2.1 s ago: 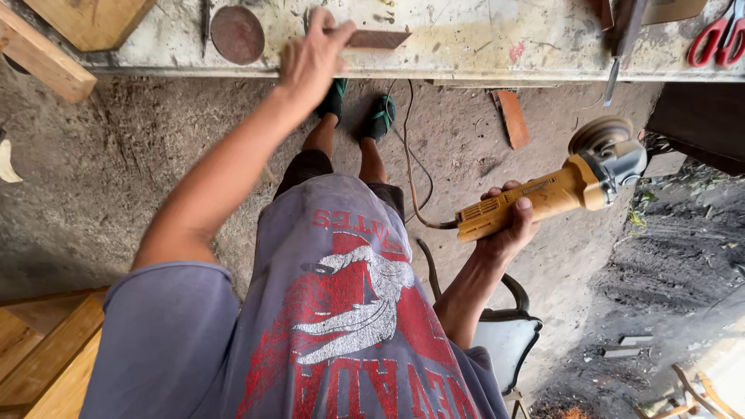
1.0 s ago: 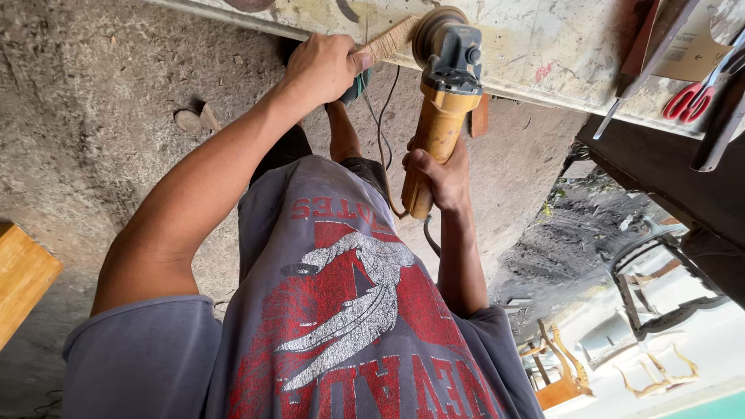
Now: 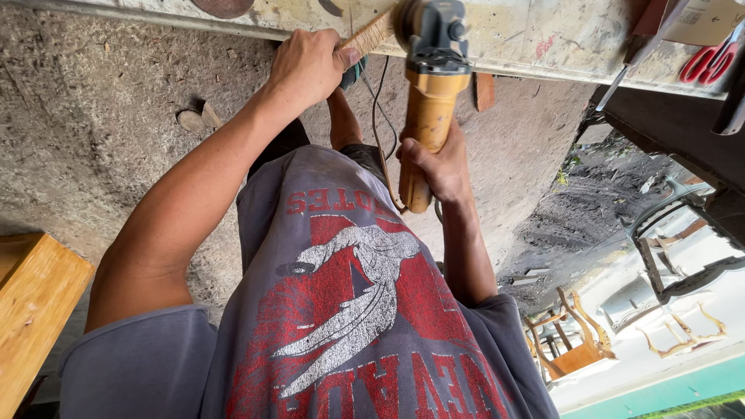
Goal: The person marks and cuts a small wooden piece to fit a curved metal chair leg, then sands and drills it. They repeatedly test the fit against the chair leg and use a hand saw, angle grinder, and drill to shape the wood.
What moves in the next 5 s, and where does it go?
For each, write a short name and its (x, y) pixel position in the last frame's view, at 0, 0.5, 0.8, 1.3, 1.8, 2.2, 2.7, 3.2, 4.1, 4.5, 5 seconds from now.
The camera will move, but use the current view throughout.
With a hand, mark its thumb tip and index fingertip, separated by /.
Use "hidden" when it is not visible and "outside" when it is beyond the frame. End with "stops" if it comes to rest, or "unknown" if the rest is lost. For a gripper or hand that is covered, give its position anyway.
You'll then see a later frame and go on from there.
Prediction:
small wooden piece: (368, 36) (364, 42) (371, 42) (367, 39) (366, 44) (371, 36) (370, 37) (371, 39) (378, 51) stops
yellow angle grinder: (432, 101) (420, 108) (436, 110) (442, 103) (454, 109) (457, 106) (461, 108) (461, 106) (445, 118) (469, 118) (484, 118)
left hand: (358, 51)/(333, 60) (357, 52)/(333, 62) (357, 52)/(333, 59) (356, 49)/(334, 59) (356, 51)/(335, 60) (355, 49)/(339, 59) (354, 51)/(337, 61) (353, 58)/(334, 57) (363, 73)/(342, 51) stops
right hand: (404, 143)/(418, 118) (397, 149)/(412, 120) (409, 147)/(422, 121) (416, 139)/(430, 114) (425, 138)/(437, 117) (427, 137)/(437, 117) (429, 140)/(441, 115) (432, 138)/(444, 115) (420, 161)/(435, 122) (437, 154)/(449, 127) (451, 150)/(463, 124)

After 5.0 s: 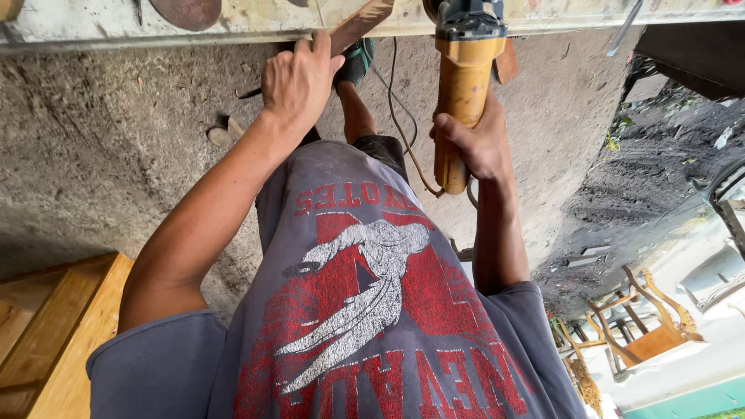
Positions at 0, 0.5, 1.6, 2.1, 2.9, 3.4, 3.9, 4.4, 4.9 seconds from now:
small wooden piece: (356, 26) (352, 19) (354, 2) (349, 12) (398, 54) (567, 355) (429, 418) outside outside
yellow angle grinder: (464, 79) (456, 83) outside outside outside outside hidden hidden hidden
dark pencil: (251, 93) (245, 87) hidden hidden (347, 82) (355, 319) (358, 403) outside outside
left hand: (340, 55)/(316, 33) (334, 52)/(309, 34) (405, 129)/(378, 48) (338, 39)/(320, 20) (363, 105)/(376, 92) (521, 354)/(523, 337) (414, 409)/(410, 399) (345, 416)/(339, 408) outside
right hand: (436, 120)/(450, 91) (425, 125)/(440, 95) (460, 48)/(480, 10) outside (467, 58)/(533, 21) (477, 326)/(498, 314) (358, 404)/(359, 399) outside/(275, 416) outside

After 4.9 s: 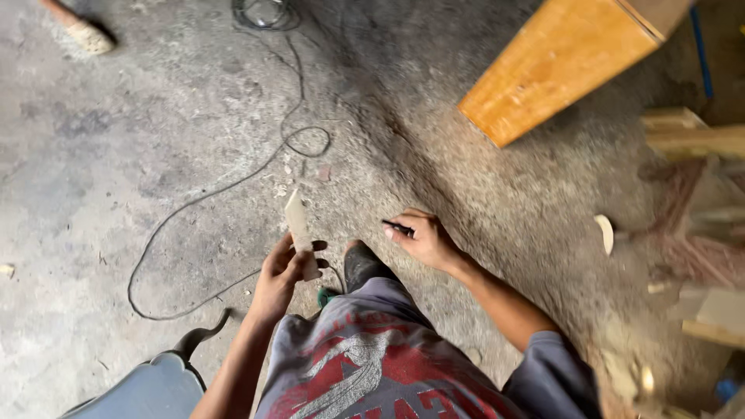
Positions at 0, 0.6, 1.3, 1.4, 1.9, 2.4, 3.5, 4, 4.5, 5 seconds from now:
small wooden piece: (302, 234) (105, 38) outside outside outside outside outside outside outside outside
dark pencil: (398, 227) outside outside outside outside outside outside outside outside outside
left hand: (304, 252)/(308, 230) (131, 67)/(116, 52) outside outside outside outside outside outside outside outside
right hand: (388, 231)/(391, 223) (87, 8)/(98, 12) outside outside outside outside outside outside outside outside

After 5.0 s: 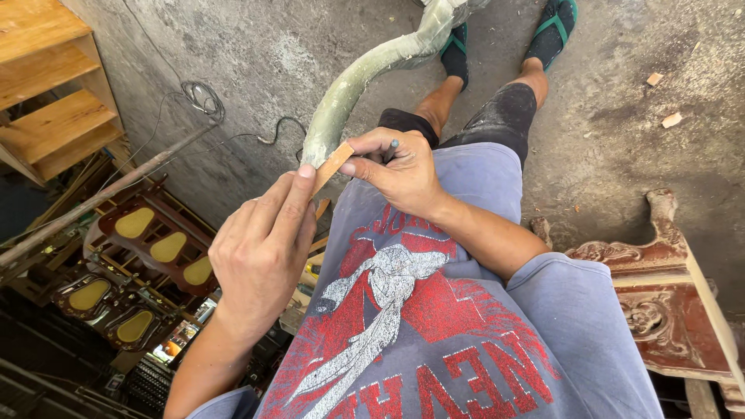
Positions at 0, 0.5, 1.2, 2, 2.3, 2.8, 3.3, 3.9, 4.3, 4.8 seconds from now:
small wooden piece: (329, 168) (338, 168) (287, 190) (276, 197) (286, 194) (294, 186) (294, 185) (293, 197) (294, 188) (281, 185)
dark pencil: (391, 150) (387, 149) (382, 141) (406, 144) (414, 145) (383, 147) (379, 135) (398, 157) (397, 172) (384, 165)
left hand: (309, 205)/(305, 163) (311, 211)/(326, 164) (321, 168)/(311, 164) (327, 180)/(312, 166) (326, 173)/(314, 165) (326, 151)/(320, 162) (323, 154)/(324, 161) (318, 155)/(322, 161) (330, 153)/(325, 160) (312, 144)/(309, 150)
right hand: (347, 166)/(345, 150) (340, 160)/(339, 146) (337, 159)/(336, 124) (406, 136)/(371, 131) (375, 159)/(372, 130) (335, 166)/(354, 129) (336, 154)/(342, 112) (350, 167)/(382, 117) (353, 174)/(397, 147) (347, 169)/(382, 143)

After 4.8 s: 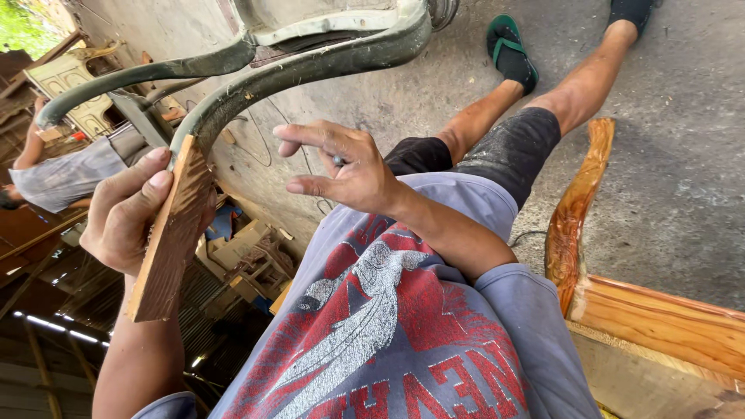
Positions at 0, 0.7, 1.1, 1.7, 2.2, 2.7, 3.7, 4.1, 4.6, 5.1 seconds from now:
small wooden piece: (170, 229) (166, 234) (172, 229) (175, 229) (186, 226) (211, 223) (207, 240) (166, 240) (169, 249) (162, 251)
dark pencil: (339, 161) (334, 169) (317, 167) (231, 147) (214, 136) (197, 109) (196, 55) outside (72, 144) (111, 142)
left hand: (206, 178)/(158, 175) (206, 181)/(160, 175) (207, 178)/(162, 171) (188, 187)/(153, 175) (196, 187)/(148, 174) (213, 179)/(147, 173) (189, 162)/(160, 163) (174, 173)/(141, 178) (173, 183)/(148, 175) (165, 184)/(154, 174)
right hand: (293, 190)/(286, 131) (288, 198)/(276, 135) (273, 198)/(259, 135) (217, 189)/(190, 133) (224, 184)/(187, 129) (231, 168)/(199, 125) (238, 136)/(220, 119) outside/(38, 65) (102, 190)/(99, 176) (141, 188)/(133, 173)

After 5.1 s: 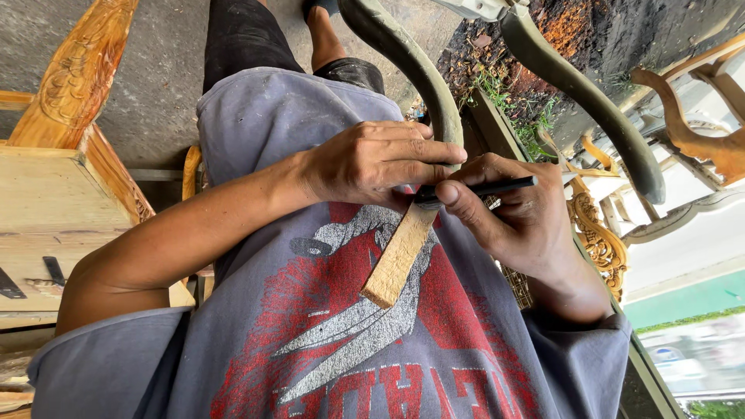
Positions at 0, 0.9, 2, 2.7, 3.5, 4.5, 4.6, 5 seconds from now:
small wooden piece: (399, 254) (401, 258) (210, 280) (145, 321) (144, 314) (125, 316) (127, 315) (103, 297)
dark pencil: (480, 190) (507, 199) (428, 271) (115, 232) (61, 246) stops
left hand: (427, 211)/(447, 174) (419, 208)/(449, 174) (219, 272)/(187, 274) (166, 323)/(124, 319) (163, 311)/(151, 315) (147, 313)/(124, 319) (148, 313)/(124, 319) (119, 298)/(102, 299)
right hand: (448, 189)/(458, 193) (487, 191)/(492, 209) (422, 317)/(417, 305) (124, 271)/(113, 268) (81, 362)/(62, 361) outside outside outside

